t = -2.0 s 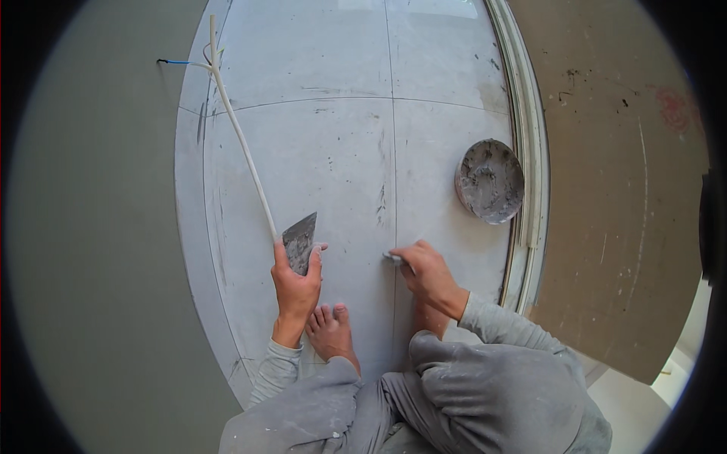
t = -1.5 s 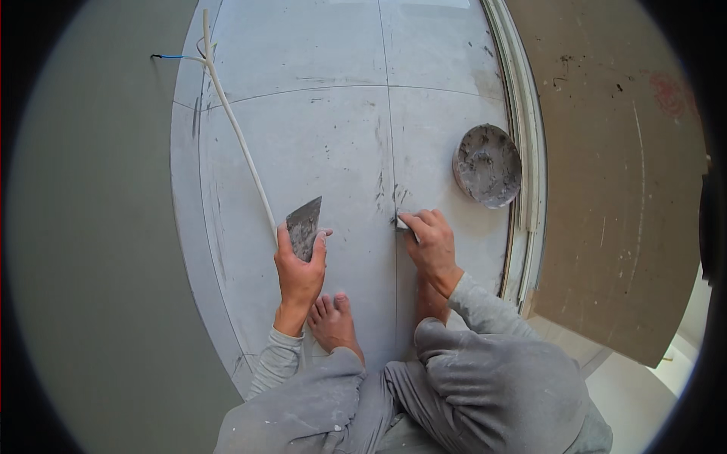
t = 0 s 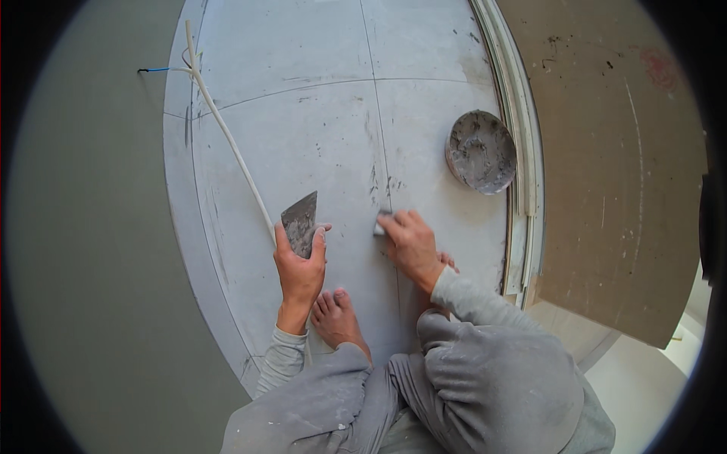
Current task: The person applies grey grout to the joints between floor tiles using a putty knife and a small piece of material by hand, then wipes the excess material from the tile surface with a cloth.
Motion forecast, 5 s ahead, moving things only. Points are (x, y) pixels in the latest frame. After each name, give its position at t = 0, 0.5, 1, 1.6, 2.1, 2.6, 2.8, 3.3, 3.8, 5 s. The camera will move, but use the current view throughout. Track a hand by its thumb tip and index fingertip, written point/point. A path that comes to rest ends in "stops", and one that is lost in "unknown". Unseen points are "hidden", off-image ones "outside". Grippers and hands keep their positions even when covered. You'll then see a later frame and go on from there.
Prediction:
metal putty knife: (300, 227) (297, 226) (295, 227) (288, 226) (294, 204) (289, 222) (291, 224) (285, 281) (307, 299) (346, 251)
small grey grout spreading pad: (383, 224) (398, 213) (395, 273) (383, 275) (376, 155) (406, 172) (397, 267) (419, 257) (410, 256) (440, 274)
left hand: (319, 228)/(307, 222) (317, 228)/(306, 224) (314, 227)/(303, 222) (309, 226)/(305, 221) (315, 205)/(316, 203) (317, 226)/(320, 232) (317, 233)/(317, 239) (303, 283)/(302, 278) (333, 301)/(333, 293) (368, 262)/(363, 250)
right hand: (395, 230)/(385, 219) (410, 221)/(397, 208) (413, 277)/(395, 269) (398, 267)/(384, 263) (393, 160)/(378, 154) (415, 177)/(402, 167) (412, 273)/(396, 264) (419, 266)/(415, 253) (420, 267)/(412, 256) (444, 282)/(445, 274)

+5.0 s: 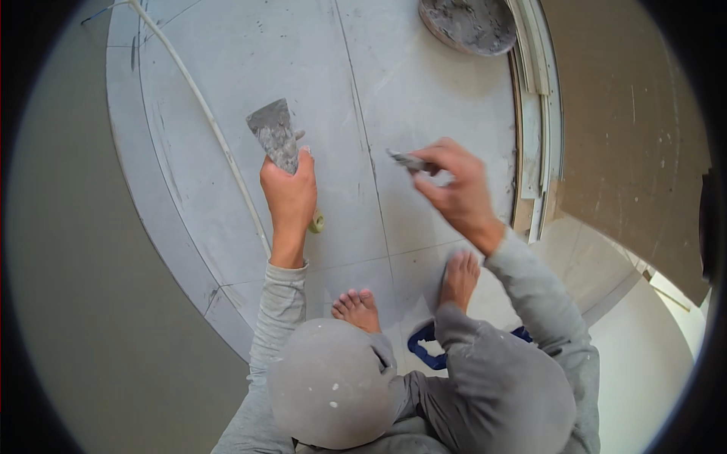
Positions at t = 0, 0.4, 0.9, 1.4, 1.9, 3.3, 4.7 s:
metal putty knife: (277, 141) (271, 186) (273, 241) (283, 260) (289, 266) (301, 269) (302, 261)
small grey grout spreading pad: (409, 161) (386, 232) (393, 212) (380, 216) (377, 238) (370, 149) (366, 39)
left hand: (306, 151)/(302, 139) (299, 183)/(293, 172) (305, 239)/(297, 225) (312, 261)/(304, 248) (316, 265)/(308, 252) (325, 269)/(316, 256) (328, 266)/(318, 253)
right hand: (416, 174)/(416, 161) (399, 243)/(388, 228) (404, 223)/(393, 209) (394, 221)/(383, 212) (388, 240)/(377, 235) (380, 161)/(367, 155) (384, 49)/(368, 44)

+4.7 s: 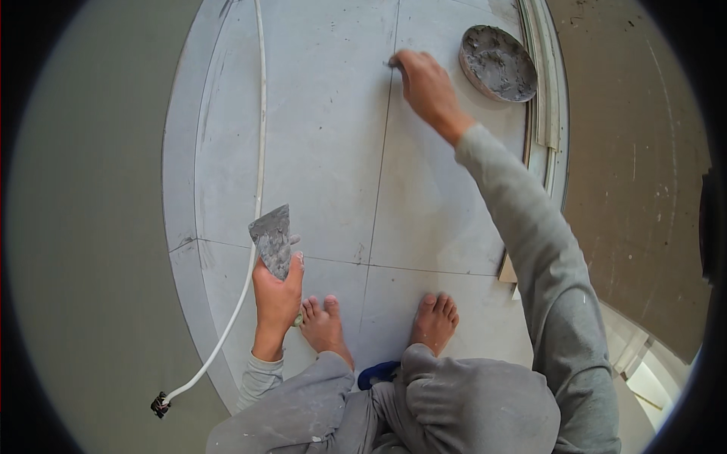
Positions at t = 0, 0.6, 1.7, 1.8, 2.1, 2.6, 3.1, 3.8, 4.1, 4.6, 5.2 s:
metal putty knife: (274, 244) (272, 246) (389, 75) (398, 62) (432, 38) (406, 135) (357, 152) (258, 302) (255, 324) (263, 332) (268, 331)
small grey grout spreading pad: (394, 64) (368, 243) (518, 91) (518, 89) (524, 93) (501, 127) (474, 165) (369, 271) (354, 271) (337, 259) (317, 267)
round bowl of grey grout: (499, 64) (499, 64) (499, 64) (499, 64) (496, 62) (476, 123) (468, 139) stops
left hand: (297, 257)/(292, 243) (295, 257)/(291, 244) (415, 101)/(404, 111) (425, 86)/(413, 95) (457, 56)/(437, 62) (432, 148)/(424, 150) (382, 166)/(380, 171) (272, 302)/(271, 296) (267, 326)/(266, 321) (271, 335)/(272, 330) (274, 335)/(272, 327)
right hand: (407, 76)/(395, 69) (383, 252)/(373, 243) (530, 99)/(526, 95) (530, 95)/(527, 92) (529, 95)/(525, 88) (468, 132)/(461, 115) (469, 171)/(463, 157) (381, 278)/(366, 264) (366, 277)/(349, 267) (353, 269)/(333, 262) (331, 269)/(313, 263)

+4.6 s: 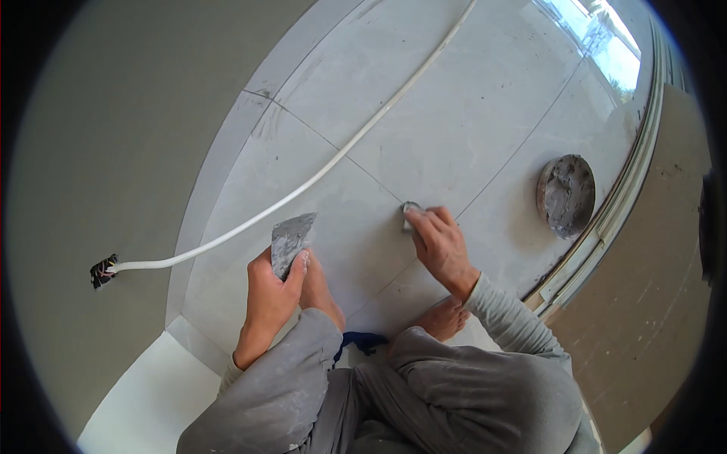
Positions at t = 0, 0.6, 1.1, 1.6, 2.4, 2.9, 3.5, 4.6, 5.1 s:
metal putty knife: (290, 246) (295, 248) (296, 245) (291, 248) (290, 248) (294, 249) (308, 239) (302, 236) (310, 198)
small grey grout spreading pad: (410, 215) (391, 211) (374, 196) (387, 204) (401, 212) (375, 181) (434, 247) (415, 204) (375, 216)
long white electrical cable: (343, 151) (343, 151) (343, 151) (343, 151) (343, 151) (343, 151) (343, 151) (343, 151) (329, 161)
left hand: (301, 255)/(299, 248) (304, 256)/(299, 245) (302, 256)/(303, 246) (300, 256)/(297, 247) (301, 258)/(297, 245) (303, 260)/(300, 249) (316, 249)/(313, 238) (311, 247)/(307, 238) (307, 210)/(297, 190)
right hand: (416, 233)/(408, 215) (400, 221)/(392, 205) (385, 210)/(373, 195) (411, 206)/(393, 201) (415, 211)/(407, 204) (397, 184)/(382, 182) (451, 251)/(436, 242) (422, 216)/(413, 200) (395, 218)/(382, 202)

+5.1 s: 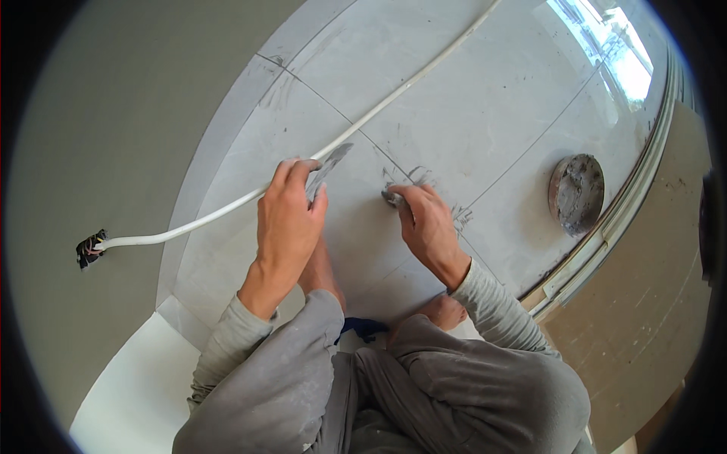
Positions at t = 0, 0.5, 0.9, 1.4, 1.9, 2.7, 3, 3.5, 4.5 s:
metal putty knife: (326, 173) (329, 138) (330, 129) (324, 114) (323, 121) (319, 116) (320, 118) (317, 131) (338, 192)
small grey grout spreading pad: (392, 197) (368, 148) (356, 166) (372, 157) (427, 217) (457, 254) (414, 178) (475, 209) (442, 258)
long white electrical cable: (344, 136) (348, 140) (342, 139) (335, 130) (333, 136) (327, 135) (333, 135) (335, 140) (391, 95)
left hand: (322, 185)/(312, 163) (313, 166)/(305, 137) (314, 161)/(305, 132) (308, 146)/(299, 119) (310, 153)/(298, 126) (309, 150)/(291, 118) (309, 152)/(290, 120) (309, 160)/(289, 131) (335, 201)/(332, 182)
right hand: (412, 201)/(401, 183) (382, 162)/(368, 140) (370, 172)/(358, 153) (389, 160)/(388, 156) (434, 220)/(423, 208) (461, 251)/(460, 249) (429, 187)/(422, 181) (483, 226)/(471, 207) (449, 268)/(445, 246)

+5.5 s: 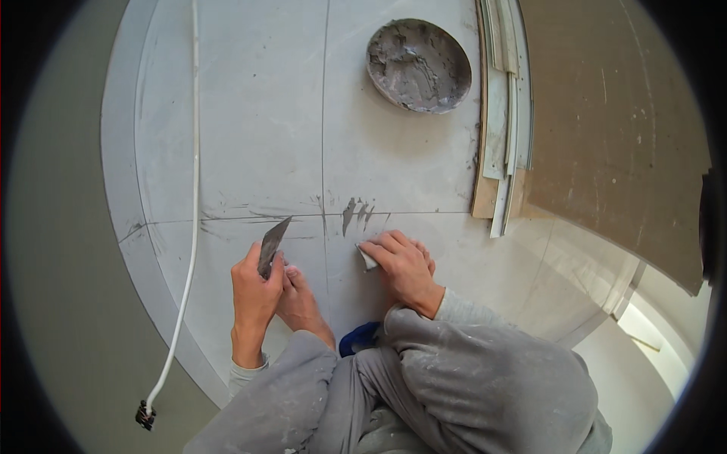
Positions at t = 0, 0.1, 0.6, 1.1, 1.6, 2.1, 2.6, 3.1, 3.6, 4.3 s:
metal putty knife: (271, 247) (274, 242) (280, 226) (292, 225) (291, 223) (275, 220) (285, 220) (287, 220) (269, 222) (265, 218)
small grey grout spreading pad: (368, 255) (381, 249) (406, 243) (433, 236) (444, 222) (390, 245) (449, 243) (384, 228) (415, 224) (337, 246)
left hand: (278, 255)/(272, 253) (282, 248)/(277, 247) (288, 236)/(285, 230) (301, 233)/(298, 224) (299, 233)/(296, 223) (287, 230)/(284, 222) (295, 229)/(291, 223) (298, 229)/(295, 219) (278, 230)/(275, 223) (274, 226)/(272, 222)
right hand: (388, 257)/(370, 239) (396, 249)/(381, 227) (422, 253)/(410, 229) (437, 249)/(428, 222) (447, 234)/(447, 210) (399, 254)/(390, 230) (449, 252)/(444, 227) (389, 239)/(383, 214) (413, 232)/(409, 209) (353, 246)/(335, 231)

